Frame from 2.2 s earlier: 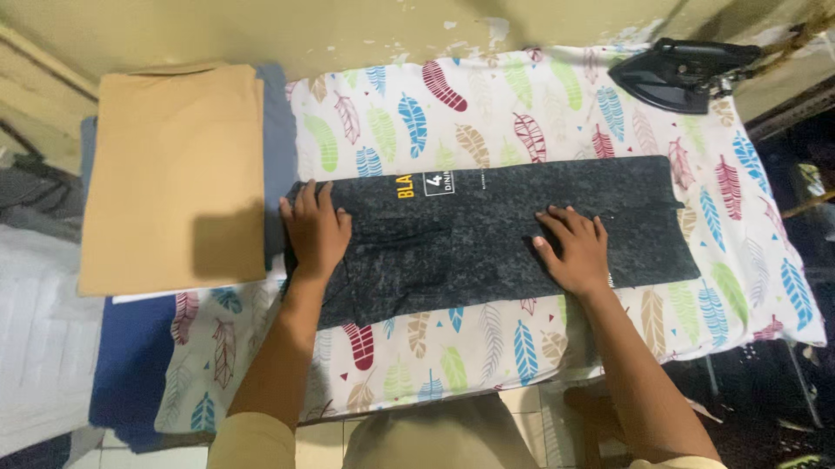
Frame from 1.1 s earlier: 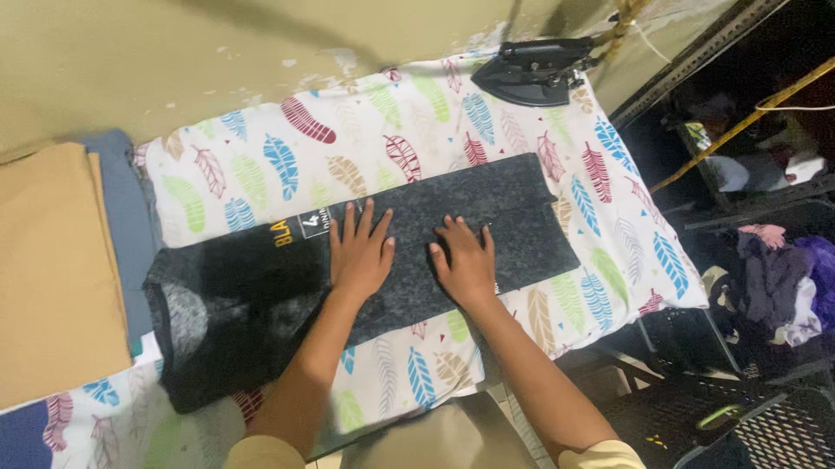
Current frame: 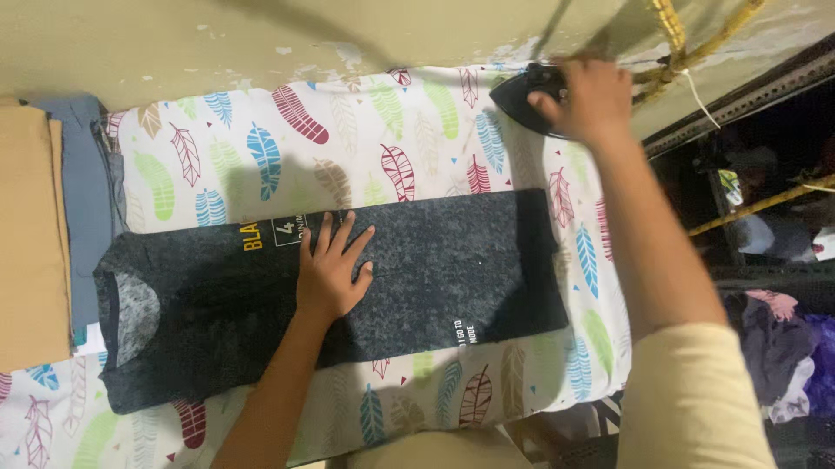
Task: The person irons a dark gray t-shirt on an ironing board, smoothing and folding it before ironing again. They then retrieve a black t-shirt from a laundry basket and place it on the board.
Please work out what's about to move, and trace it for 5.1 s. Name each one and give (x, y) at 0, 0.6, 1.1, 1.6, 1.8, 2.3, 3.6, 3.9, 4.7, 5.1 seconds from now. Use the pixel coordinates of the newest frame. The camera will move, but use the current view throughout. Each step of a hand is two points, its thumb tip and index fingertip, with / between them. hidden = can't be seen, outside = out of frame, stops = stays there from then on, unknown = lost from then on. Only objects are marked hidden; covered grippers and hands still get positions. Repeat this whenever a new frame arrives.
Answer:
dark gray printed t-shirt: (333, 289) (333, 289) (333, 289) (333, 289) (333, 289) (333, 289) (333, 289) (333, 289) (327, 296) (318, 301)
black clothes iron: (551, 102) (511, 164) (501, 202) (498, 207) (480, 211) (343, 229) (216, 205) (281, 167) (289, 178) (289, 178)
left hand: (369, 264)/(371, 229) (365, 262)/(366, 227) (361, 261)/(361, 227) (282, 250)/(273, 233) (195, 257)/(179, 225) (136, 247)/(112, 232) (62, 245)/(44, 247) (141, 347)/(140, 332) (175, 423)/(176, 411) (174, 421)/(168, 418)
right hand: (534, 103)/(558, 63) (497, 163)/(516, 132) (470, 200)/(497, 181) (469, 207)/(493, 185) (448, 216)/(467, 185) (284, 241)/(309, 208) (139, 222)/(168, 181) (226, 173)/(232, 134) (274, 380)/(267, 366) (273, 386)/(266, 372)

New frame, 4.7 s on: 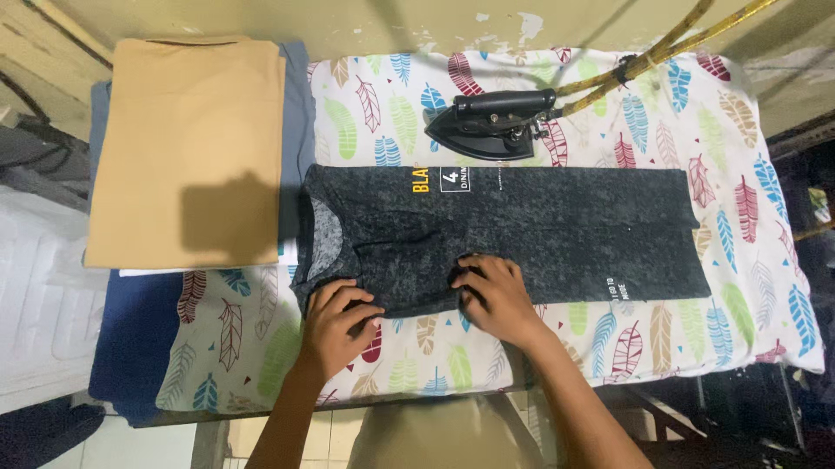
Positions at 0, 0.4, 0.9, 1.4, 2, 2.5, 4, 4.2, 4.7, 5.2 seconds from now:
black clothes iron: (488, 126) (488, 126) (488, 126) (488, 126) (488, 126) (488, 126) (403, 188) (412, 196) (428, 199) (470, 107)
left hand: (375, 323)/(377, 312) (384, 317)/(378, 314) (369, 206)/(365, 194) (376, 232)/(365, 181) (373, 237)/(357, 185) (402, 220)/(382, 182) (372, 262)/(369, 256) (368, 261)/(365, 249) (367, 260)/(362, 253) (383, 252)/(375, 244)
right hand: (465, 297)/(458, 285) (463, 303)/(457, 290) (451, 182)/(453, 164) (451, 209)/(439, 174) (437, 212)/(435, 180) (420, 227)/(430, 177) (371, 196)/(408, 169) (385, 213)/(408, 179) (416, 223)/(428, 182) (444, 125)/(454, 72)

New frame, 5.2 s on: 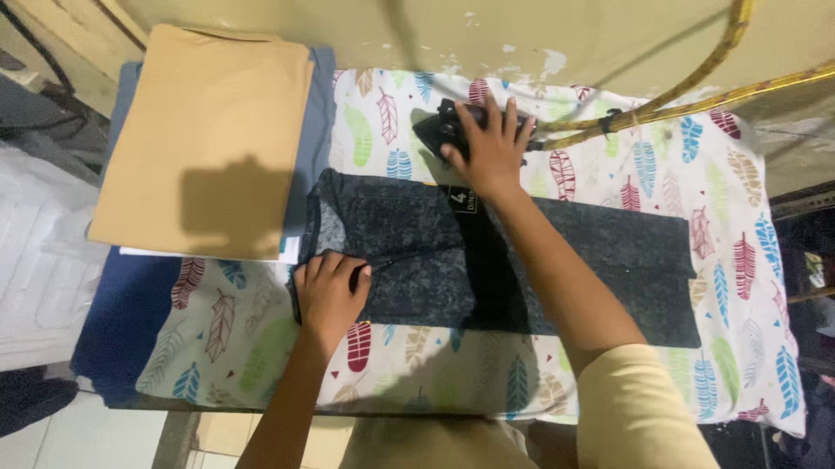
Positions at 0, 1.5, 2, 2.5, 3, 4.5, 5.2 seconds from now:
black clothes iron: (472, 135) (581, 140) (615, 156) (671, 148) (678, 149) stops
left hand: (370, 267)/(364, 259) (502, 290)/(493, 258) (501, 289)/(493, 258) (500, 289)/(492, 258) (580, 289)/(580, 270) (721, 277)/(693, 251) (564, 245)/(589, 210)
right hand: (445, 149)/(460, 101) (587, 150)/(572, 138) (626, 165)/(607, 151) (673, 154)/(670, 130) (745, 330)/(740, 329) (757, 301)/(696, 269) (650, 260)/(610, 210)

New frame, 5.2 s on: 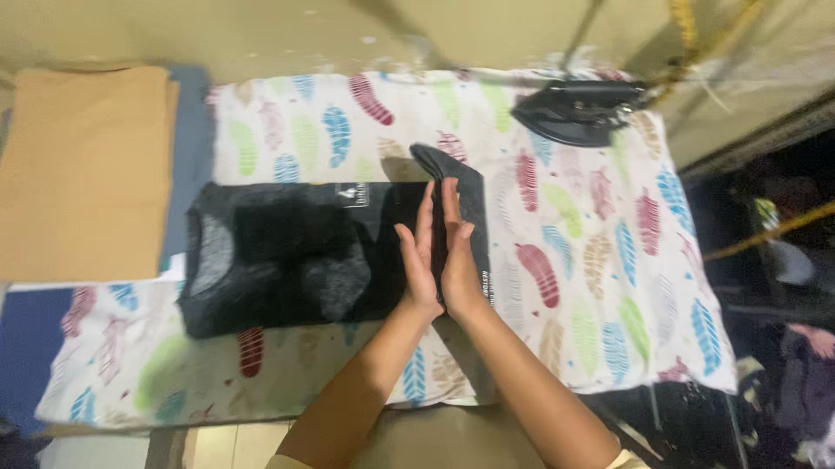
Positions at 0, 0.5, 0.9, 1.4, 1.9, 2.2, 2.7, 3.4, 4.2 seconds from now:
dark gray printed t-shirt: (342, 250) (312, 252) (318, 252) (303, 252) (306, 253) (326, 264) (381, 269) (373, 269) (373, 269)
left hand: (393, 223)/(434, 183) (224, 233)/(289, 189) (108, 253)/(180, 210) (255, 252)/(244, 225) (268, 259)/(249, 226) (296, 274)/(277, 237) (345, 261)/(335, 240) (358, 262)/(344, 232) (375, 334)/(364, 270)
right hand: (465, 225)/(450, 180) (280, 266)/(297, 215) (155, 311)/(176, 260) (342, 247)/(362, 224) (375, 253)/(397, 268) (412, 260)/(427, 270) (456, 254)/(466, 228) (416, 278)/(435, 228) (425, 252)/(437, 218)

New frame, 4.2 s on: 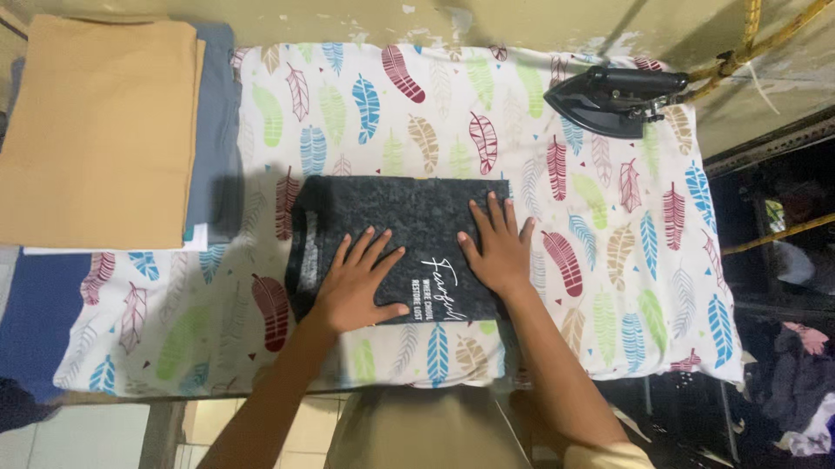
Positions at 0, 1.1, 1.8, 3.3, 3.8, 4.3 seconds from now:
dark gray printed t-shirt: (402, 249) (402, 249) (408, 249) (439, 155) (435, 224) (433, 230)
left hand: (406, 313)/(398, 248) (406, 291)/(400, 245) (341, 187)/(310, 166) (420, 256)/(426, 239) (380, 321)/(391, 310) (385, 160)/(374, 138)
right hand: (460, 235)/(474, 202) (463, 234)/(477, 200) (502, 207)/(525, 191) (528, 222)/(524, 218) (503, 330)/(490, 310) (494, 168)/(502, 139)

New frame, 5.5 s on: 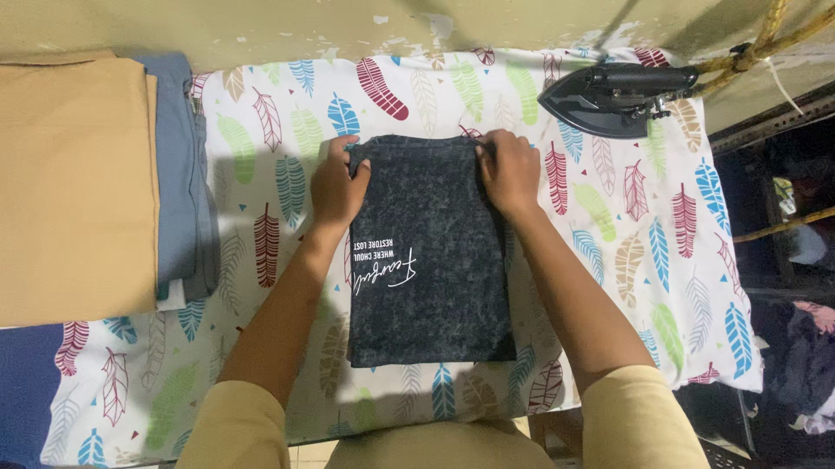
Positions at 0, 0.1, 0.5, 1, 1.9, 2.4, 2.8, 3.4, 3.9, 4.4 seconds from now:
black clothes iron: (611, 99) (611, 99) (611, 99) (611, 99) (611, 99) (611, 95) (581, 117) (454, 162) (425, 179) (401, 168)
left hand: (366, 162)/(353, 140) (363, 161)/(346, 135) (400, 221)/(395, 190) (422, 318)/(418, 270) (460, 318)/(468, 274) (467, 318)/(468, 273) (469, 316)/(472, 273) (462, 334)/(463, 288) (431, 331)/(422, 282) (428, 334)/(418, 287)
right hand: (479, 150)/(486, 140) (474, 155)/(481, 132) (446, 205)/(464, 165) (431, 319)/(447, 260) (466, 294)/(472, 260) (626, 101)/(637, 46) (597, 118)/(604, 99) (445, 152)/(462, 132) (420, 182)/(422, 154) (390, 158)/(406, 138)

